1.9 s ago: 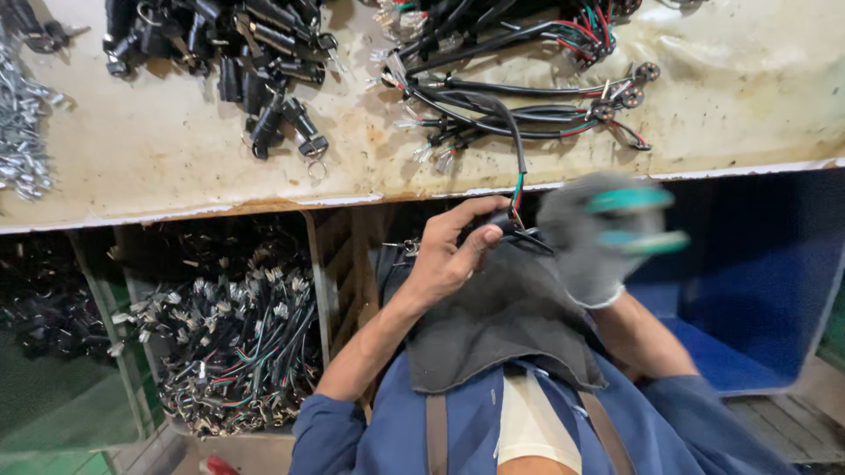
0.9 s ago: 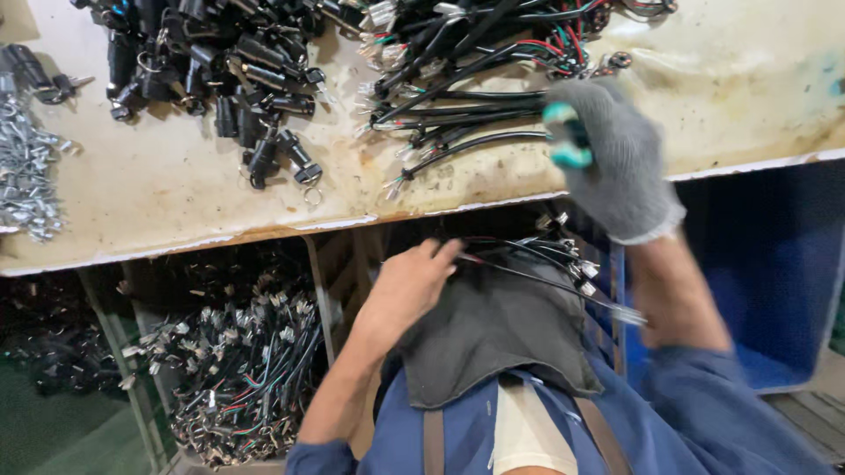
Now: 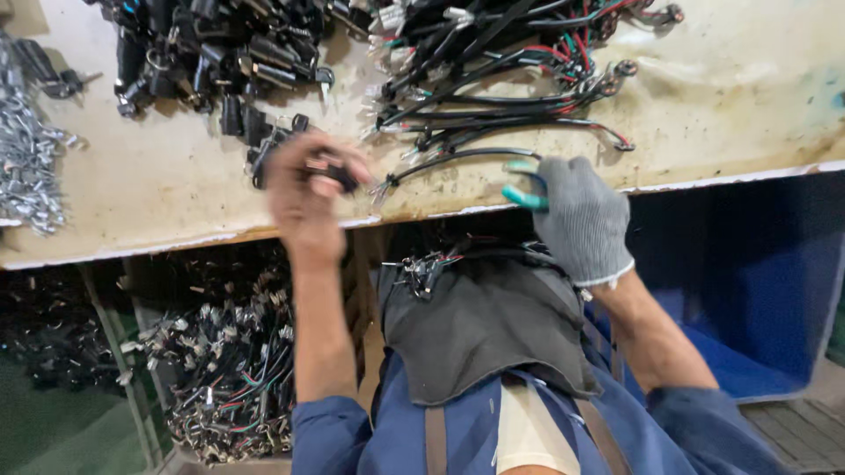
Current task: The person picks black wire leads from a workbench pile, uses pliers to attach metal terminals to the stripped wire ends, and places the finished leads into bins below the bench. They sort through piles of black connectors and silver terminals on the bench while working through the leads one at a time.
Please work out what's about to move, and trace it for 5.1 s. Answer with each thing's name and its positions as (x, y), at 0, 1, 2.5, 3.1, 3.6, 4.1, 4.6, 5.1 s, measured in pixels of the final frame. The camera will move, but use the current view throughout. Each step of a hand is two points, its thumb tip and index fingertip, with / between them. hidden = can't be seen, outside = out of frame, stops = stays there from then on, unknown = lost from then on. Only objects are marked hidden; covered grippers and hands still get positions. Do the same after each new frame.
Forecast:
teal-handled pliers: (528, 185) (651, 256) (525, 212) (499, 278) (628, 231) (583, 132) (526, 149) (512, 157)
black wire lead: (469, 153) (417, 224) hidden hidden hidden hidden hidden hidden
black key switch: (330, 172) (472, 263) hidden hidden hidden hidden hidden hidden
black wire lead: hidden hidden (455, 141) (405, 182) (401, 204) hidden hidden hidden
black key switch: hidden hidden (351, 182) (462, 245) (465, 258) hidden hidden hidden
left hand: (336, 177)/(327, 139) (495, 270)/(497, 244) (370, 182)/(340, 155) (484, 254)/(482, 224) (485, 271)/(483, 242) (462, 281)/(499, 230) (275, 67)/(257, 38) (321, 120)/(295, 98)
right hand: (532, 189)/(543, 177) (582, 260)/(578, 266) (532, 201)/(532, 182) (502, 257)/(502, 238) (564, 222)/(556, 252) (557, 139)/(555, 122) (527, 142)/(541, 129) (524, 154)/(533, 151)

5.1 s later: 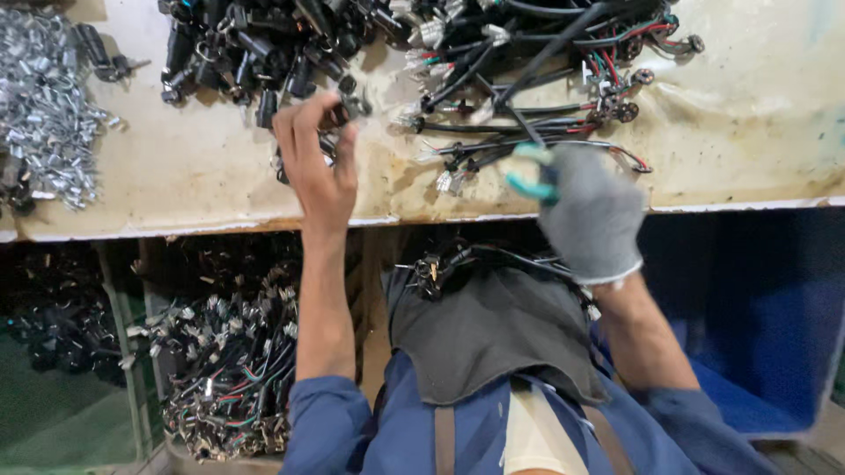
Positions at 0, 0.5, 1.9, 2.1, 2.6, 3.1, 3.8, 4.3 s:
teal-handled pliers: (533, 173) (579, 206) (558, 131) (503, 69) (565, 193) (527, 203) (540, 187) (547, 249)
black wire lead: (518, 119) (516, 135) (459, 176) hidden hidden hidden hidden hidden
black key switch: (335, 113) (476, 234) (456, 264) hidden hidden hidden hidden hidden
black wire lead: hidden hidden hidden hidden (487, 133) (443, 165) (459, 179) (418, 207)
black key switch: (325, 151) (325, 151) (325, 151) (325, 151) (325, 151) (362, 167) (471, 246) (474, 254)
left hand: (357, 123)/(335, 100) (489, 243)/(499, 219) (488, 286)/(493, 231) (530, 320)/(562, 262) (410, 199)/(416, 180) (374, 180)/(349, 156) (477, 255)/(483, 233) (495, 259)/(496, 236)
right hand: (545, 171)/(555, 168) (545, 203)/(550, 182) (517, 129)/(523, 135) (476, 81)/(484, 67) (581, 164)/(570, 147) (548, 211)/(531, 180) (531, 189)/(542, 164) (521, 241)/(527, 239)

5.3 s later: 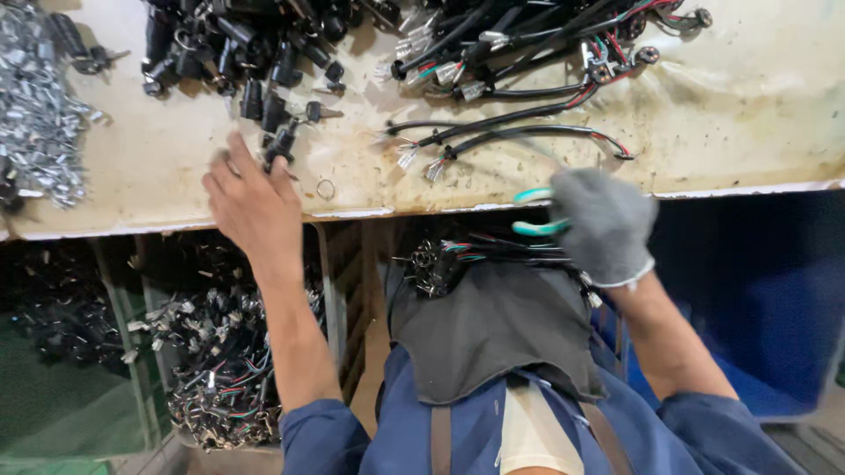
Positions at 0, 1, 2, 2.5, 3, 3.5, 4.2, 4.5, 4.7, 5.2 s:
teal-handled pliers: (541, 212) (547, 180) (642, 242) (584, 153) (618, 177) (597, 152) (632, 233) (641, 240) (657, 304) (688, 229)
black wire lead: (508, 139) (473, 120) (407, 217) (525, 295) (530, 284) (530, 284) hidden hidden hidden hidden
black key switch: (279, 145) (342, 183) (469, 262) hidden hidden hidden hidden hidden hidden hidden
black wire lead: (528, 131) (528, 131) (528, 131) (515, 131) (535, 130) (510, 129) (402, 234) (409, 241) (411, 236) (426, 232)
black key switch: hidden (272, 99) (272, 99) (272, 99) (275, 101) (463, 225) (469, 250) (472, 259) (480, 267) (482, 261)
left hand: (281, 160)/(234, 136) (372, 182)/(335, 168) (490, 275)/(484, 239) (463, 289)/(465, 248) (287, 108)/(270, 91) (464, 231)/(481, 206) (493, 249)/(498, 228) (487, 262)/(495, 238) (477, 264)/(503, 245) (503, 266)/(518, 241)
right hand: (556, 191)/(554, 180) (547, 175)/(556, 154) (575, 243)/(567, 268) (594, 149)/(606, 141) (626, 173)/(635, 166) (591, 147)/(604, 135) (571, 229)/(560, 234) (581, 250)/(576, 260) (564, 272)/(582, 286) (595, 236)/(595, 237)

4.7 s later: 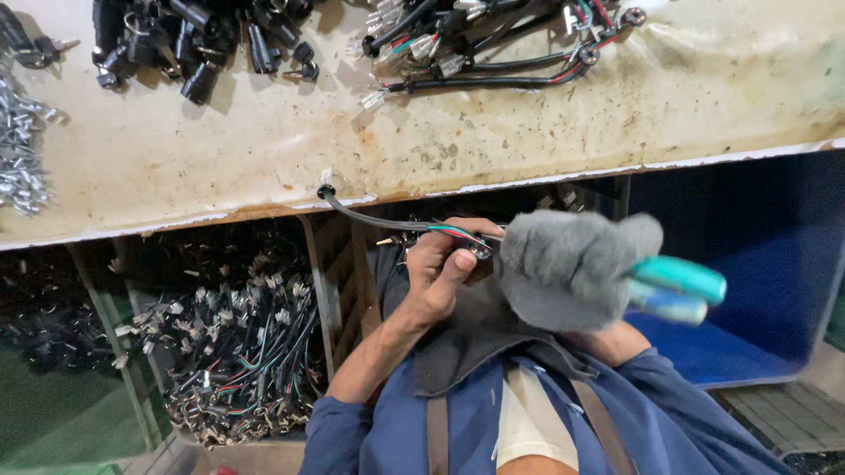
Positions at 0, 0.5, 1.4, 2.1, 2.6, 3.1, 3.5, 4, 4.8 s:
teal-handled pliers: (654, 284) (685, 202) (530, 180) (486, 265) (539, 184) (537, 206) (652, 192) (610, 71) (578, 126)
black wire lead: (488, 82) (488, 82) (464, 105) (396, 160) (405, 155) (408, 167) (410, 185) (523, 276) hidden
black key switch: hidden hidden (241, 68) (447, 233) (470, 230) (475, 239) (467, 253) hidden hidden
black wire lead: (522, 63) (522, 63) (522, 63) (522, 63) (522, 63) (522, 63) (522, 63) (528, 69) (490, 95)
black key switch: hidden hidden (284, 63) (284, 63) (284, 63) (284, 63) (284, 63) (284, 63) (454, 193)
left hand: (466, 250)/(493, 228) (493, 251)/(507, 224) (265, 70)/(238, 61) (471, 235)/(474, 199) (489, 241)/(481, 207) (493, 243)/(485, 209) (494, 266)/(490, 226) (443, 255)/(451, 216) (450, 213)/(460, 167)
right hand: (556, 255)/(575, 268) (587, 215)/(587, 216) (545, 151)/(543, 140) (491, 248)/(472, 233) (498, 211)/(505, 201) (507, 215)/(511, 204) (592, 208)/(596, 202) (621, 66)/(623, 59) (564, 132)/(584, 110)

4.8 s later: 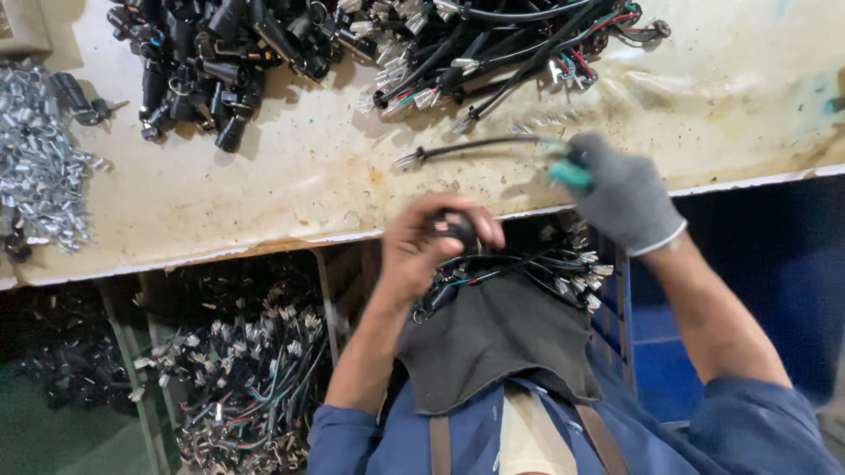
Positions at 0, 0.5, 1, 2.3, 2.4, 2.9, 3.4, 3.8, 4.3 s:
teal-handled pliers: (570, 165) (557, 229) (649, 190) (532, 167) (534, 149) (510, 200) (507, 254) (628, 232) (568, 158)
black wire lead: (486, 141) (438, 182) (448, 211) hidden hidden hidden hidden hidden hidden
black key switch: (454, 228) (478, 258) (494, 267) hidden hidden hidden hidden hidden hidden
black wire lead: hidden hidden hidden (470, 197) (477, 194) (472, 215) (444, 229) (445, 243) (520, 275)
black key switch: (231, 132) (231, 132) (231, 132) (278, 154) (296, 176) (402, 234) (453, 258) (457, 277) hidden
black wire lead: hidden hidden hidden (468, 143) (471, 140) (501, 150) (501, 150) (501, 150) (494, 141)
black wire lead: hidden hidden hidden hidden hidden (506, 145) (506, 145) (506, 145) (490, 137)
left hand: (453, 247)/(461, 204) (494, 259)/(498, 232) (508, 279)/(503, 232) (297, 150)/(272, 144) (320, 171)/(295, 162) (444, 230)/(443, 200) (486, 242)/(496, 228) (491, 260)/(493, 234) (449, 280)/(454, 244)
right hand: (557, 171)/(574, 150) (512, 243)/(520, 242) (552, 222)/(561, 199) (557, 158)/(551, 137) (558, 156)/(558, 136) (525, 199)/(528, 177) (493, 246)/(490, 222) (568, 227)/(567, 254) (572, 166)/(561, 127)

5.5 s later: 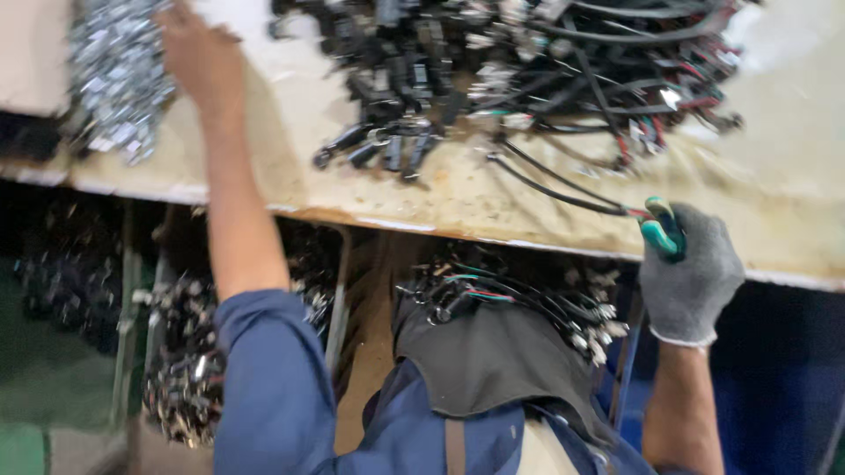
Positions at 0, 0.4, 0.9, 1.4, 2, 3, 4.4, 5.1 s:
teal-handled pliers: (661, 231) (614, 247) (612, 241) (626, 227) (593, 331) (671, 237) (600, 222) (528, 321)
black wire lead: (561, 197) (529, 201) (533, 207) (532, 185) (521, 210) hidden hidden hidden
black key switch: hidden (194, 29) (444, 232) (508, 273) (516, 287) hidden hidden hidden
black wire lead: (561, 178) (543, 195) (565, 188) (565, 188) (565, 188) (565, 188) (532, 190) (472, 223)
black key switch: (341, 142) (341, 142) (341, 142) (341, 142) (341, 142) (341, 142) (348, 155) (494, 291)
left hand: (219, 4)/outside (215, 5)/outside (457, 239)/(457, 218) (518, 283)/(530, 260) (531, 300)/(543, 277) (543, 311)/(576, 263) (352, 172)/(338, 142) (516, 292)/(525, 266)
right hand: (646, 224)/(665, 217) (607, 238)/(628, 224) (613, 250)/(629, 225) (604, 233)/(615, 199) (555, 314)/(555, 298) (639, 223)/(643, 221) (601, 222)/(614, 215) (528, 308)/(530, 276)

